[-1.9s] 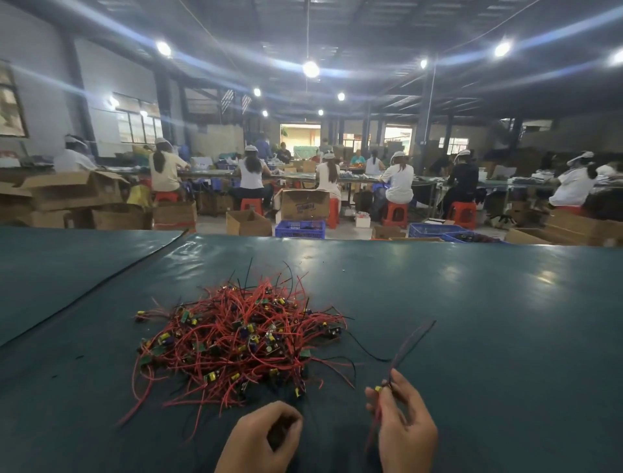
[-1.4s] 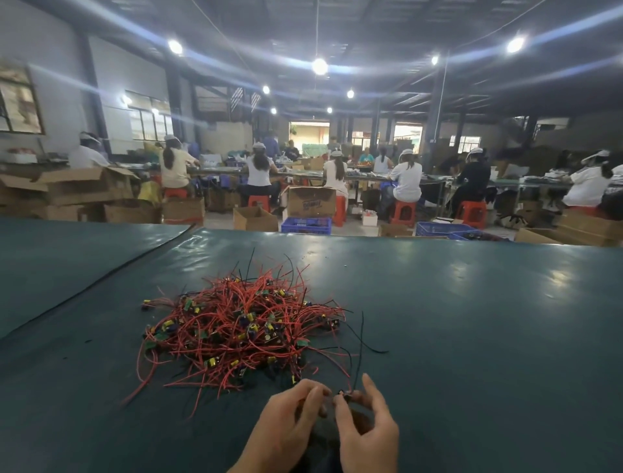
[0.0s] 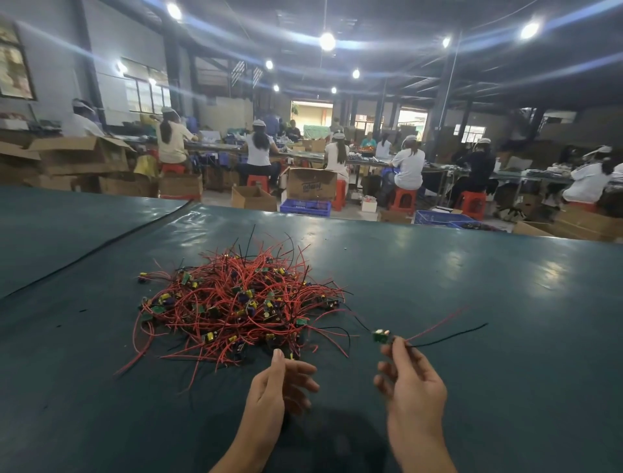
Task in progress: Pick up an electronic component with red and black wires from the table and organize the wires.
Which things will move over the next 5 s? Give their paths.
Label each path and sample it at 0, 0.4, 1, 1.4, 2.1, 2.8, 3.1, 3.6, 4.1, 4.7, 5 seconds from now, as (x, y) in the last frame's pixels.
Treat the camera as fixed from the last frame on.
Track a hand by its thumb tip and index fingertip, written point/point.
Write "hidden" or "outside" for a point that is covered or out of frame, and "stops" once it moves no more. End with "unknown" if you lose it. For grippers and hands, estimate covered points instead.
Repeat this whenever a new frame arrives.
small green circuit board with thin red and black wires: (382, 335) (452, 321) stops
yellow and blue component with red and black wires: (293, 355) (293, 355) (293, 355) (293, 355) (302, 373) (330, 381) (376, 366) (316, 365) (313, 377) (320, 382) (316, 381)
left hand: (281, 351)/(318, 376) (279, 351)/(308, 372) (272, 347)/(302, 376) (278, 348)/(285, 341) (318, 379)/(325, 372) (348, 399)/(346, 367) (345, 401)/(347, 403) (296, 356)/(302, 364) (324, 374)/(312, 390) (329, 376)/(326, 392) (323, 370)/(324, 395)
right hand: (392, 341)/(391, 342) (352, 338)/(351, 330) (306, 371)/(308, 356) (326, 386)/(326, 369) (370, 355)/(335, 352) (328, 369)/(324, 360) (399, 359)/(388, 354) (334, 361)/(318, 371) (324, 375)/(310, 377) (326, 371)/(314, 383) (324, 372)/(312, 382)

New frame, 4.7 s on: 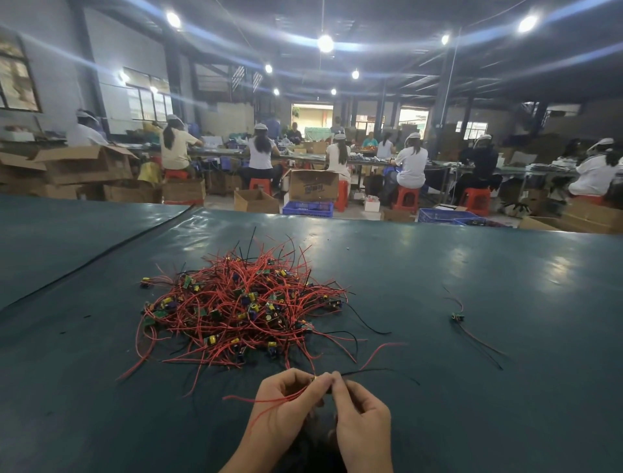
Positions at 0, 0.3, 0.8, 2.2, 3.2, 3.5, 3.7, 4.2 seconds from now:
yellow and blue component with red and black wires: (324, 384) (321, 383) (314, 378) (295, 362) (322, 402) (322, 370) (320, 371) (316, 378)
left hand: (332, 378)/(330, 394) (326, 371)/(328, 397) (321, 368)/(323, 399) (294, 348)/(306, 371) (329, 383)/(340, 407) (311, 368)/(328, 398) (330, 372)/(329, 401) (333, 381)/(319, 399)
right hand: (329, 372)/(317, 385) (328, 374)/(315, 384) (331, 362)/(325, 368) (383, 363)/(375, 363) (318, 377)/(302, 387) (330, 369)/(320, 377) (332, 369)/(321, 376) (328, 376)/(320, 383)

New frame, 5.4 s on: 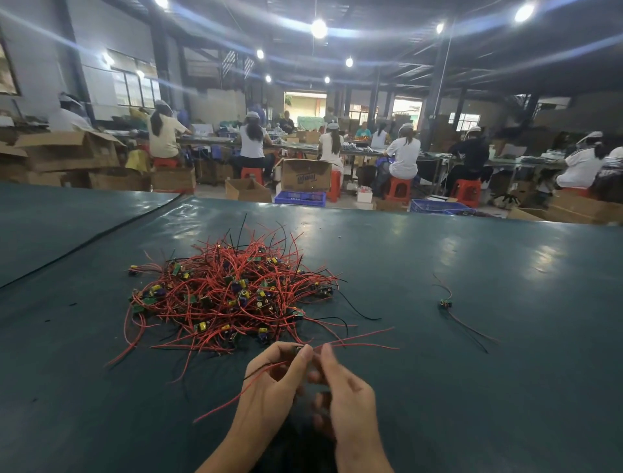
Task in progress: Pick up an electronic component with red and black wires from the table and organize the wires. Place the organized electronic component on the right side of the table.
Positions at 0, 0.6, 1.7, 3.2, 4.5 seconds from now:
yellow and blue component with red and black wires: (300, 353) (409, 371) (425, 392) stops
yellow and blue component with red and black wires: hidden (299, 366) (329, 380) (315, 365) (305, 366)
left hand: (311, 352)/(311, 359) (311, 375)/(315, 347) (342, 394)/(341, 354) (327, 363)/(325, 385) (316, 358)/(310, 384)
right hand: (324, 344)/(302, 366) (412, 332)/(409, 334) (335, 354)/(315, 374) (327, 353)/(313, 365) (318, 355)/(307, 364)

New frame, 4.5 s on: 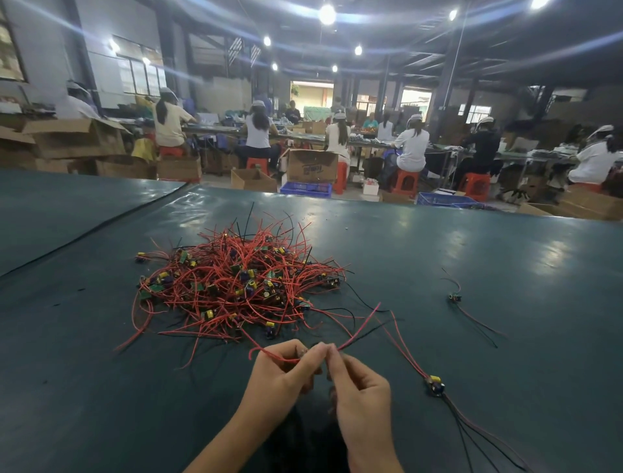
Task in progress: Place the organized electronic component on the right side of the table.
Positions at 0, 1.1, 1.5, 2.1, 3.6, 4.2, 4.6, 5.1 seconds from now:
yellow and blue component with red and black wires: (313, 356) (299, 334) (313, 363) (323, 359) (335, 364) (404, 375) (400, 378) (405, 384)
yellow and blue component with red and black wires: (271, 329) (271, 329) (271, 329) (271, 329) (271, 329) (271, 329) (264, 334) (317, 387)
left hand: (324, 348)/(317, 374) (292, 319)/(311, 342) unknown
right hand: (326, 346)/(315, 354) (408, 329)/(359, 331) (318, 350)/(304, 356) (333, 345)/(323, 345) (345, 342)/(332, 351) (387, 362)/(405, 328) (380, 354)/(401, 323) (315, 359)/(312, 353)

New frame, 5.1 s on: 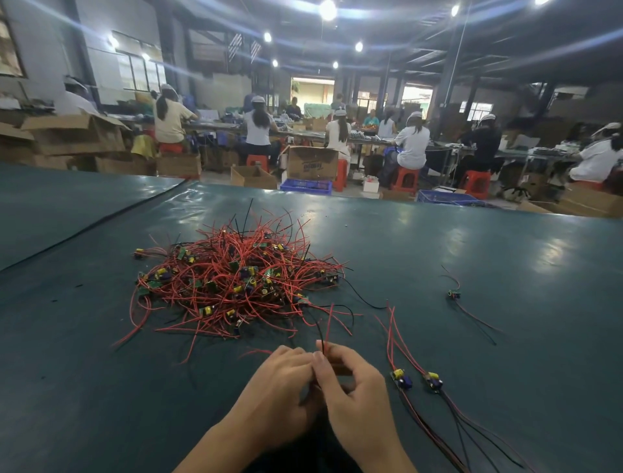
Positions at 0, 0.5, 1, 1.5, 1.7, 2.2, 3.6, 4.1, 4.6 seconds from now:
yellow and blue component with red and black wires: (313, 382) (326, 385) (333, 371) (329, 349) (326, 347) (311, 355) (313, 359) (313, 360) (318, 358)
left hand: (322, 386)/(326, 381) (280, 356)/(289, 313) (286, 345)/(286, 330) (332, 347)/(339, 352) (331, 353)/(331, 341) (329, 339)/(340, 371) unknown
right hand: (313, 354)/(310, 348) (351, 343)/(341, 355) (373, 338)/(358, 343) (382, 329)/(368, 333) (353, 336)/(351, 333) (326, 350)/(315, 353) (324, 350)/(311, 365) (333, 342)/(325, 357) (384, 325)/(367, 333)

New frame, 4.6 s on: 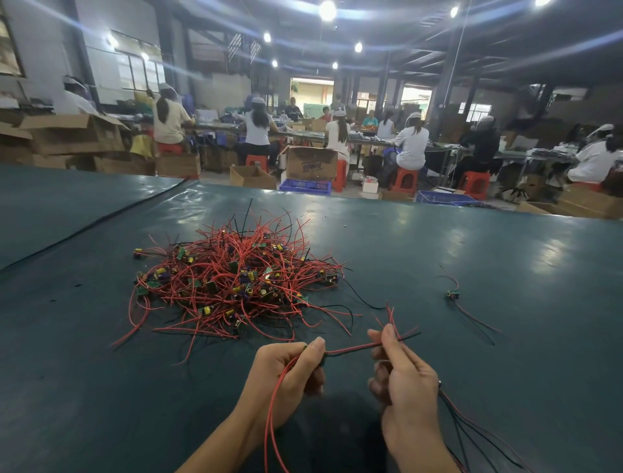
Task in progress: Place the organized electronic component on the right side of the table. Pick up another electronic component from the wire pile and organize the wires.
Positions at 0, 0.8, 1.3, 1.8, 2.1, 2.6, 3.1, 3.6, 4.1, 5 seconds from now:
yellow and blue component with red and black wires: (317, 358) (279, 329) (322, 361) (322, 355) (320, 354) (329, 364) (320, 364) (369, 346) (392, 341) (405, 342)
left hand: (325, 334)/(323, 381) (283, 308)/(304, 321) (318, 336)/(328, 341) (332, 338)/(331, 367) (326, 337)/(319, 376) (340, 344)/(328, 384) (323, 335)/(330, 380) (285, 315)/(314, 372) stops
right hand: (383, 325)/(367, 333) (409, 329)/(346, 334) (323, 345)/(309, 358) (329, 346)/(312, 343) (378, 329)/(363, 329) (344, 335)/(328, 340) (324, 339)/(302, 390) (386, 333)/(369, 378) (408, 331)/(397, 365) (415, 317)/(408, 338)

